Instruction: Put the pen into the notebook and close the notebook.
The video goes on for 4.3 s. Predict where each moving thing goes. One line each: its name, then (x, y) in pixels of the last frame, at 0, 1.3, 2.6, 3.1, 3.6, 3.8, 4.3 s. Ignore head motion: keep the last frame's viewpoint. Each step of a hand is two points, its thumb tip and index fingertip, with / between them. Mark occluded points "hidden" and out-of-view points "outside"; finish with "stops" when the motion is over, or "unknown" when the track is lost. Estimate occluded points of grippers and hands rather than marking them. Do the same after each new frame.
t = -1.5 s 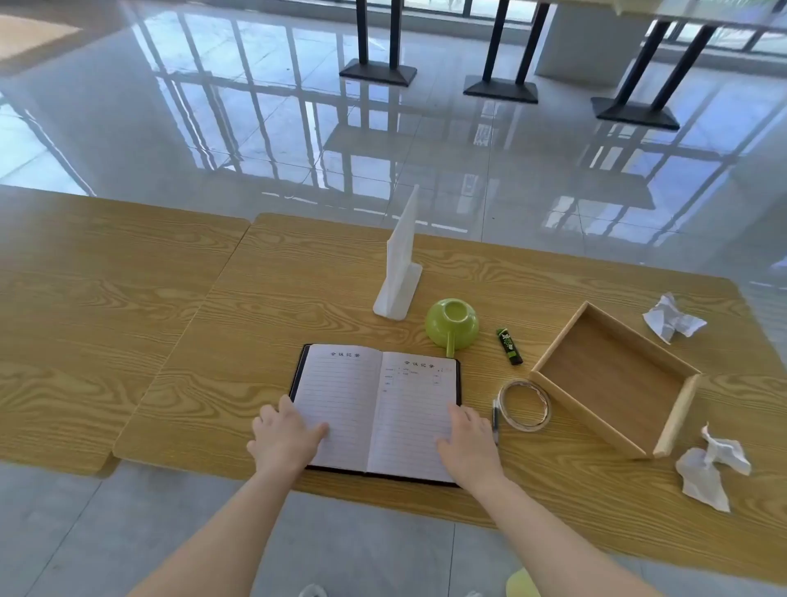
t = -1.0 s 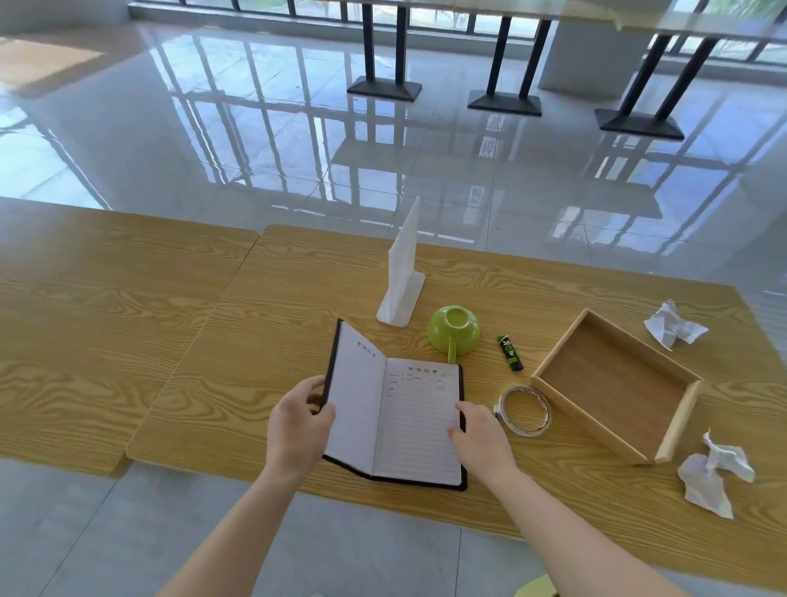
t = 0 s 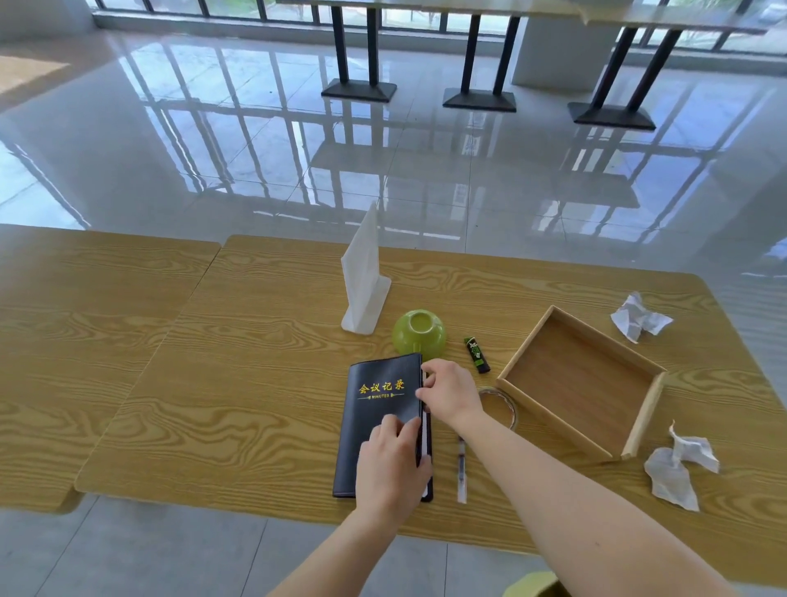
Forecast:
black notebook: (382, 425) (378, 427) (349, 430) (371, 432) (379, 424) (381, 427) (383, 432)
pen: (461, 468) (459, 437) (340, 422) hidden hidden hidden hidden
left hand: (425, 451)/(418, 421) (423, 441)/(407, 402) (300, 420)/(312, 386) (355, 418)/(353, 389) (407, 431)/(400, 407) (388, 445)/(382, 415) (384, 450)/(370, 411)
right hand: (421, 389)/(424, 375) (460, 456)/(465, 456) (346, 438)/(335, 446) (406, 417)/(400, 417) (400, 394)/(405, 388) (413, 400)/(412, 394) (412, 418)/(419, 396)

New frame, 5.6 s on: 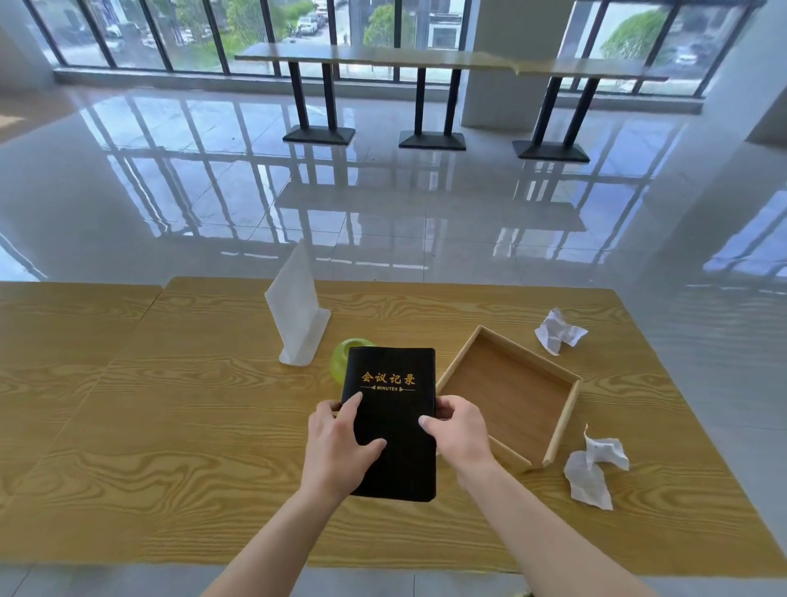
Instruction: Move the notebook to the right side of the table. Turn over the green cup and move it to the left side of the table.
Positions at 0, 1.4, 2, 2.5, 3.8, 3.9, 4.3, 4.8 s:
black notebook: (390, 422) (624, 394) (610, 387) (604, 371) (617, 351) (623, 346) (615, 346) (615, 346)
left hand: (381, 437)/(353, 388) (639, 381)/(621, 345) (655, 408)/(650, 363) (647, 395)/(640, 358) (599, 345)/(596, 310) (586, 344)/(582, 308) (504, 344)/(492, 305) (394, 364)/(378, 326)
right hand: (421, 417)/(423, 406) (672, 380)/(669, 372) (656, 374)/(666, 364) (648, 356)/(656, 345) (616, 336)/(630, 319) (600, 337)/(613, 317) (518, 332)/(524, 311) (422, 342)/(426, 322)

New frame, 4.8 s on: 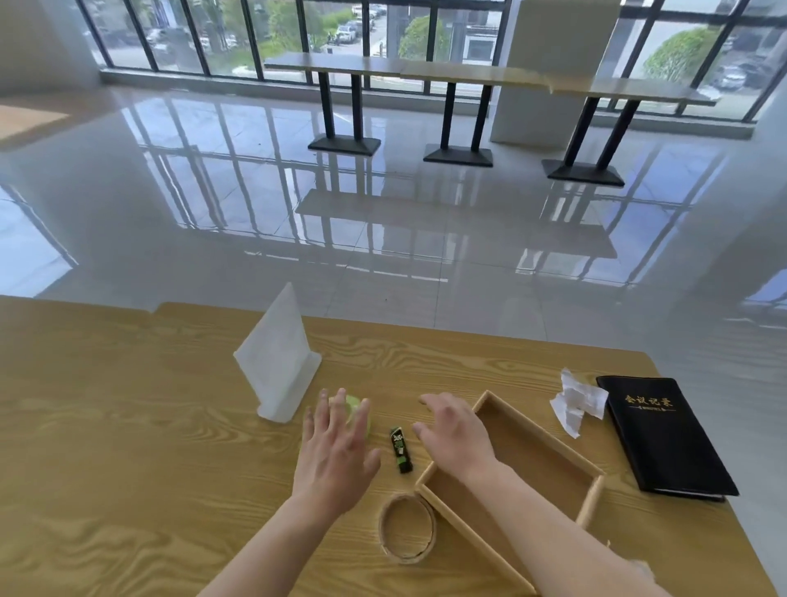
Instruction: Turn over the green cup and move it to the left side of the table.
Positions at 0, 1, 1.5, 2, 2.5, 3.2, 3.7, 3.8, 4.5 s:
green cup: (353, 406) (346, 422) (336, 433) (331, 448) (325, 447) (329, 443) (312, 443) (298, 447) (103, 473)
left hand: (378, 446)/(365, 396) (333, 445)/(326, 399) (315, 444)/(319, 429) (304, 476)/(326, 476) (300, 481)/(315, 475) (113, 497)/(95, 473) (93, 508)/(72, 482) (90, 509)/(72, 484) (22, 530)/(11, 496)
right hand: (415, 420)/(422, 392) (363, 432)/(367, 404) (342, 437)/(345, 400) (299, 420)/(317, 408) (310, 427)/(328, 400) (320, 466)/(324, 491) (319, 474)/(317, 480) (308, 477)/(308, 484) (124, 493)/(134, 493)

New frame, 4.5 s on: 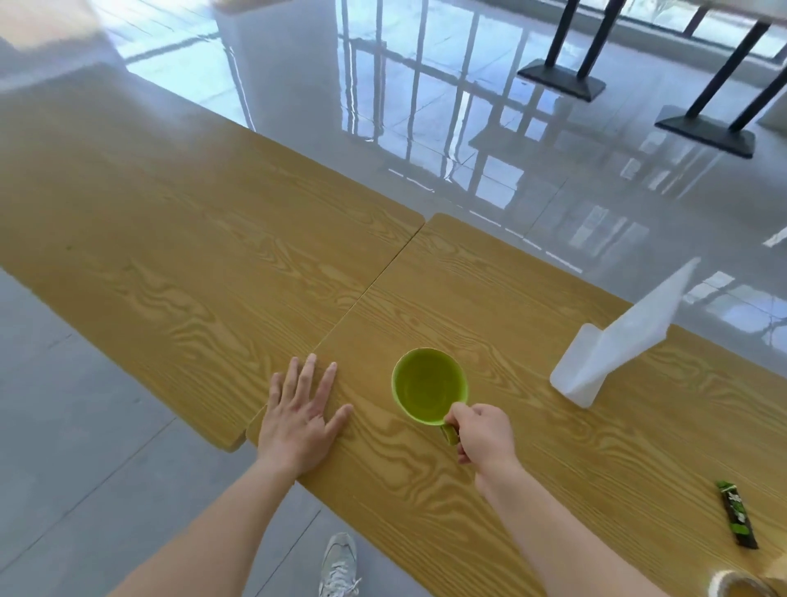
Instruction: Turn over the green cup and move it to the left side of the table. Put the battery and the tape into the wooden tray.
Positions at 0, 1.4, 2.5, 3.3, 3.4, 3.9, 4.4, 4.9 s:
green cup: (429, 385) (359, 355) (347, 357) (341, 350) stops
roll of clear tape: (742, 586) (742, 586) (742, 586) (742, 586) (742, 586) (742, 586) outside outside
left hand: (348, 401)/(331, 360) (359, 401)/(314, 349) (319, 393)/(298, 352) (436, 407)/(437, 350) (462, 420)/(468, 361) (595, 437)/(598, 376) (701, 346)/(654, 299) (678, 340)/(707, 314)
right hand: (449, 416)/(462, 423) (384, 352)/(383, 351) (379, 352)/(374, 366) (478, 406)/(492, 393) (516, 429)/(529, 418) (694, 551)/(707, 542) (711, 561)/(685, 539) (729, 487)/(707, 466)

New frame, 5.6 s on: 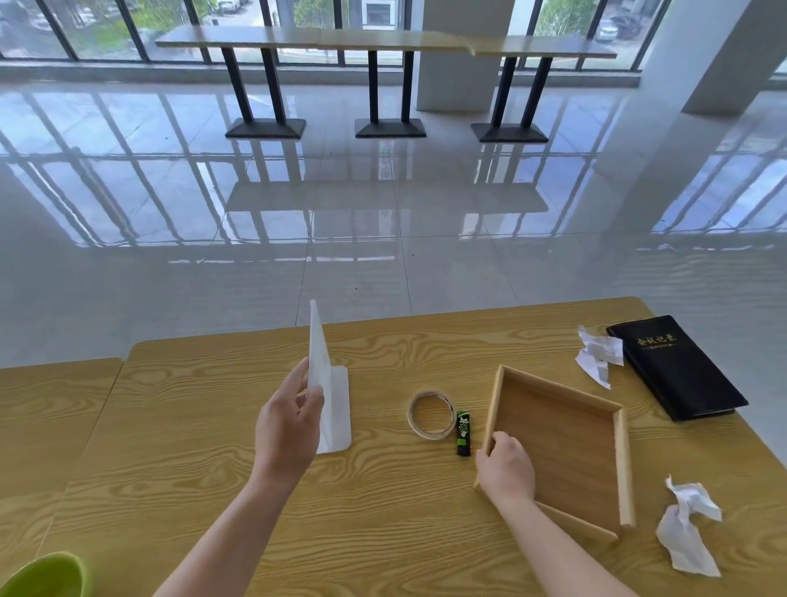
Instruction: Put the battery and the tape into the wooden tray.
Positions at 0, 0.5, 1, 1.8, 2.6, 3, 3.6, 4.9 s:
white sign stand: (325, 382) (330, 388) (306, 402) (224, 400) (174, 385) (152, 383) (162, 369) (94, 364)
roll of clear tape: (432, 415) (432, 415) (328, 422) (254, 398) (235, 374) (246, 375) stops
black and green battery pack: (464, 433) (430, 439) (375, 454) (294, 447) (238, 434) stops
wooden tray: (557, 449) (507, 443) (453, 443) (375, 437) (325, 429) (322, 435) stops
left hand: (316, 388)/(318, 353) (317, 397)/(325, 357) (288, 415)/(306, 380) (192, 410)/(197, 377) (134, 392)/(131, 364) (123, 388)/(99, 366) (106, 394)/(113, 378) (2, 385)/(3, 371)
right hand: (482, 448)/(486, 448) (441, 468)/(441, 466) (384, 471)/(381, 473) (290, 461)/(293, 457) (231, 448)/(234, 441) (218, 398)/(231, 388) (124, 324)/(139, 302) (58, 311)/(73, 296)

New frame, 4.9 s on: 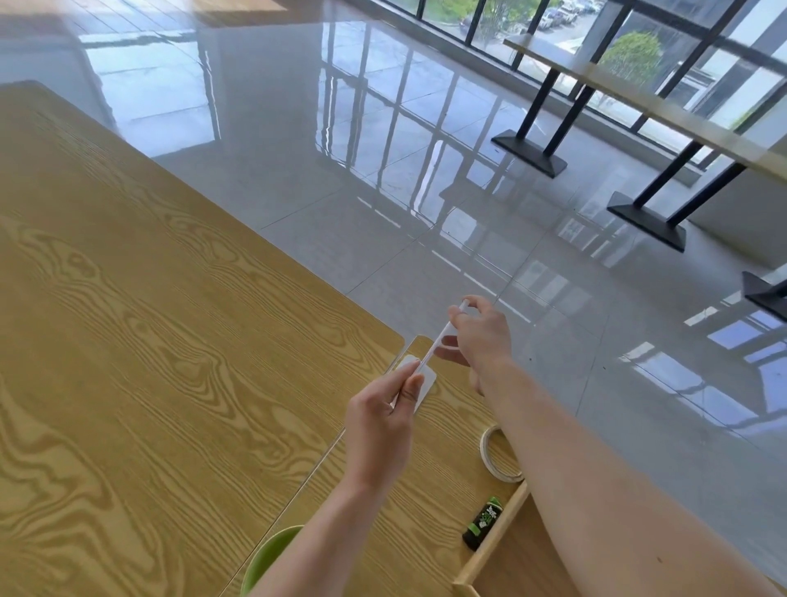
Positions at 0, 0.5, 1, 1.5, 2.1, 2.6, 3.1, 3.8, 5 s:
roll of clear tape: (502, 453) (502, 453) (502, 453) (502, 449) (495, 449) (510, 444) (584, 564) (578, 568) (574, 534)
black and green battery pack: (482, 523) (482, 523) (482, 523) (482, 523) (478, 489) (470, 483) (555, 523) (557, 530) (548, 500)
left hand: (418, 377)/(419, 358) (424, 374)/(421, 357) (421, 448)/(421, 417) (489, 504)/(484, 484) (467, 495)/(467, 494) (475, 490)/(468, 478) (556, 528)/(545, 527) (515, 571)/(532, 571) (527, 533)/(526, 493)
right hand: (453, 309)/(461, 297) (453, 304)/(463, 300) (506, 408)/(508, 401) (519, 468)/(507, 463) (498, 466)/(498, 469) (522, 465)/(514, 474) (592, 593)/(574, 580) outside/(587, 576) (572, 578)/(593, 544)

